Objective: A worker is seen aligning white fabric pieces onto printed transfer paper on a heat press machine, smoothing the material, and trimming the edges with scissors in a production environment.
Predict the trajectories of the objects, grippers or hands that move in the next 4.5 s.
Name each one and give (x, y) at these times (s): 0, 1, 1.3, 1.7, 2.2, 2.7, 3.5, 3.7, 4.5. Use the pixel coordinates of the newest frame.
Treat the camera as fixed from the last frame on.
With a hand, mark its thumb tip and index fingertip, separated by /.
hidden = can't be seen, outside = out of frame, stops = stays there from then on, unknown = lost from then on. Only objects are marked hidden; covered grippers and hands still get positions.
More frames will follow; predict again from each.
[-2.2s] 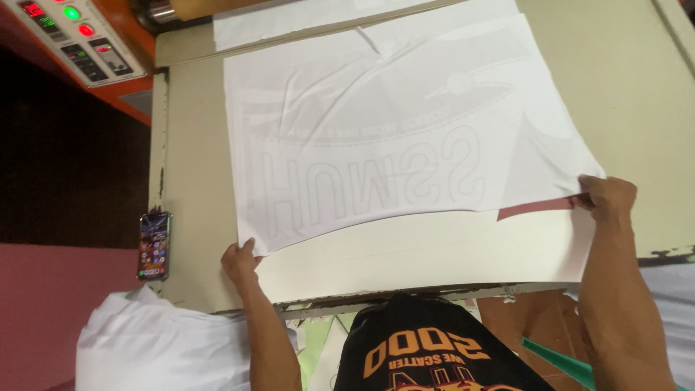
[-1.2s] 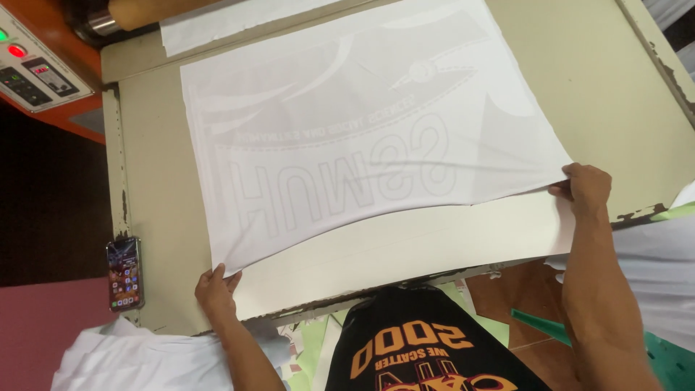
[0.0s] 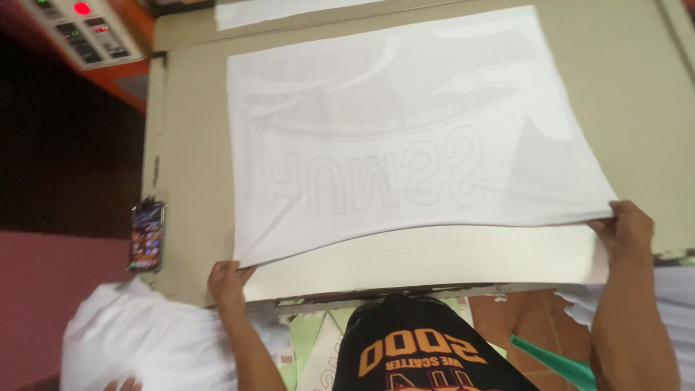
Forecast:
white fabric panel: (400, 136) (407, 138) (408, 139) (408, 138) (409, 146) stops
left hand: (239, 262)/(236, 267) (237, 270)/(233, 279) (237, 272)/(232, 282) (237, 272)/(230, 281) (222, 264)/(219, 268) (232, 283)/(235, 280) (240, 302)/(230, 298) (325, 249)/(319, 236) (286, 317)/(288, 315)
right hand: (610, 207)/(611, 204) (617, 214)/(620, 214) (619, 216)/(620, 215) (620, 215)/(623, 218) (626, 208)/(628, 207) (631, 219)/(635, 214) (676, 278)/(692, 268) (483, 227)/(490, 212) (597, 315)/(588, 305)

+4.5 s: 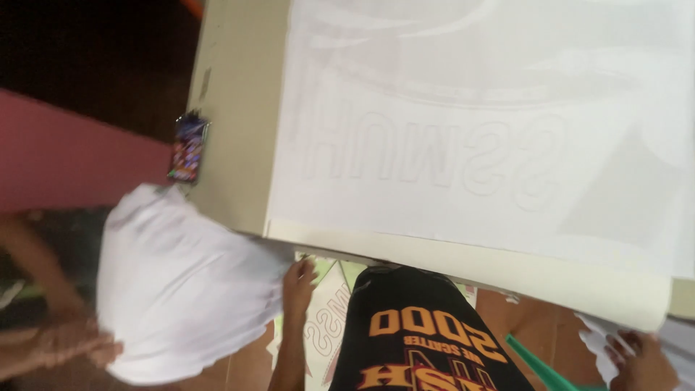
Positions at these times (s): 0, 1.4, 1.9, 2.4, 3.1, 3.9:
white fabric panel: (483, 119) (478, 118) (491, 117) (494, 117) (457, 124) (482, 140)
printed transfer paper sheet: (462, 258) (466, 259) (465, 258) (465, 259) (457, 255) (451, 274)
left hand: (305, 261)/(307, 260) (274, 213)/(275, 218) (270, 212)/(268, 217) (265, 214)/(263, 218) (294, 212)/(277, 200) (310, 226)/(284, 197)

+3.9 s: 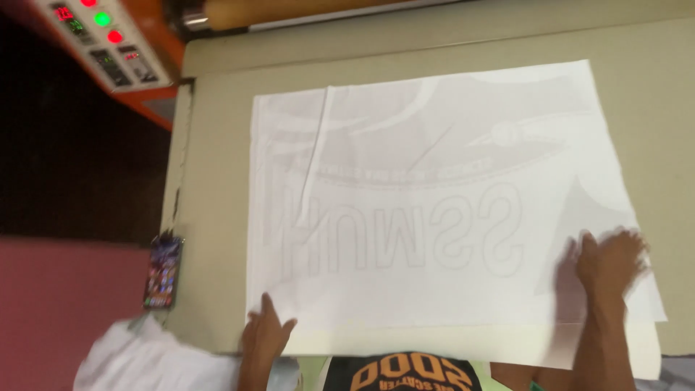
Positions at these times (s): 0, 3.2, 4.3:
white fabric panel: (440, 201) (429, 173) (426, 168)
left hand: (293, 321)/(262, 296) (303, 125)/(304, 114) (306, 132)/(300, 120)
right hand: (583, 229)/(617, 228) (512, 89)/(514, 85) (541, 90)/(546, 80)

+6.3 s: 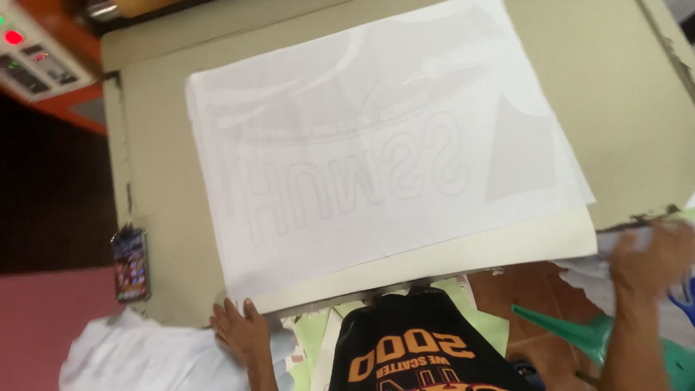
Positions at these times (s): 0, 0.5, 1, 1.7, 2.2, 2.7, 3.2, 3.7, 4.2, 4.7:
white fabric panel: (375, 143) (375, 143) (375, 143) (375, 143) (395, 144) (349, 159) (340, 183) (323, 187) stops
printed transfer paper sheet: (424, 258) (424, 258) (424, 258) (424, 258) (438, 257) (398, 275) (376, 291) (385, 280) stops
blue-handled scissors: (682, 291) (590, 290) (452, 290) (453, 317) (407, 281) (343, 330) (327, 349) (310, 363) (323, 362) (305, 360)
left hand: (247, 300)/(226, 299) (340, 290)/(340, 284) (425, 302)/(420, 281) (404, 302)/(400, 318) (248, 275)/(234, 277) (255, 279)/(252, 284) (253, 233)/(251, 213) (249, 303)/(243, 304) (245, 304)/(251, 315) (255, 301)/(259, 312)
right hand: (631, 231)/(655, 213) (589, 234)/(586, 216) (449, 303)/(411, 267) (476, 333)/(476, 324) (417, 308)/(422, 309) (355, 364)/(336, 359) (334, 383)/(325, 380) (316, 386)/(323, 388) (329, 389)/(330, 387) (311, 385)/(316, 383)

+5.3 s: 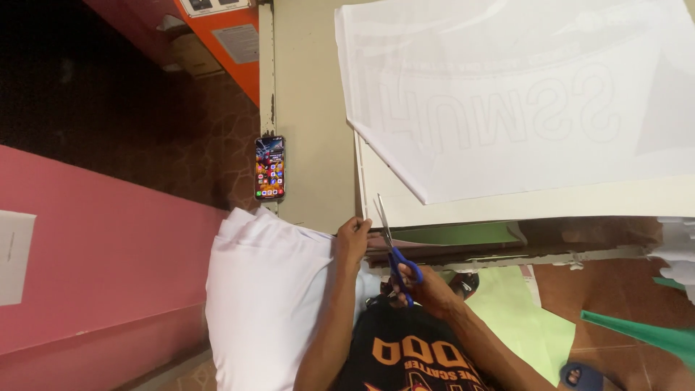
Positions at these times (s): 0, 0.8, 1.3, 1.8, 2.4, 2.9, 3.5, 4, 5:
printed transfer paper sheet: (527, 206) (530, 208) (530, 209) (532, 209) (537, 210) (533, 211) (532, 215) (535, 222) (535, 222)
blue-handled scissors: (394, 253) (402, 249) (390, 243) (387, 240) (387, 226) (388, 224) (399, 213) (404, 201) (344, 146)
left hand: (374, 222)/(375, 229) (377, 227)/(378, 233) (378, 228)/(378, 235) (377, 229)/(378, 236) (379, 234)/(379, 242) (373, 238)/(373, 245) (367, 221)/(369, 231) (371, 236)/(374, 242) (354, 138)/(337, 150)
right hand: (397, 265)/(394, 281) (408, 266)/(415, 278) (395, 252)/(400, 268) (391, 251)/(392, 265) (390, 231)/(393, 246) (392, 228)/(398, 243) (400, 215)/(402, 235) (400, 207)/(404, 223) (476, 208)/(467, 197)

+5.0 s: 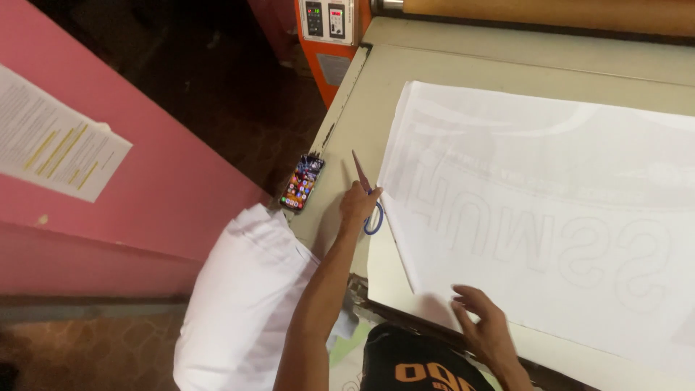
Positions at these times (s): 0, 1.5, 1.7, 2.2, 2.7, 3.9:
white fabric panel: (554, 217) (545, 206) (546, 212) (546, 212) (522, 210) (554, 160)
printed transfer paper sheet: (532, 348) (532, 348) (532, 348) (532, 348) (534, 341) (529, 279)
blue-handled scissors: (367, 193) (339, 187) stops
left hand: (381, 189)/(364, 192) (355, 262)/(347, 256) (396, 257)/(394, 251) (349, 278)/(345, 258) (384, 301)/(384, 302) (389, 196)/(381, 204)
right hand: (452, 305)/(452, 290) (492, 304)/(490, 296) (482, 297)/(480, 288) (630, 356)/(637, 343) outside (658, 346)/(662, 359)

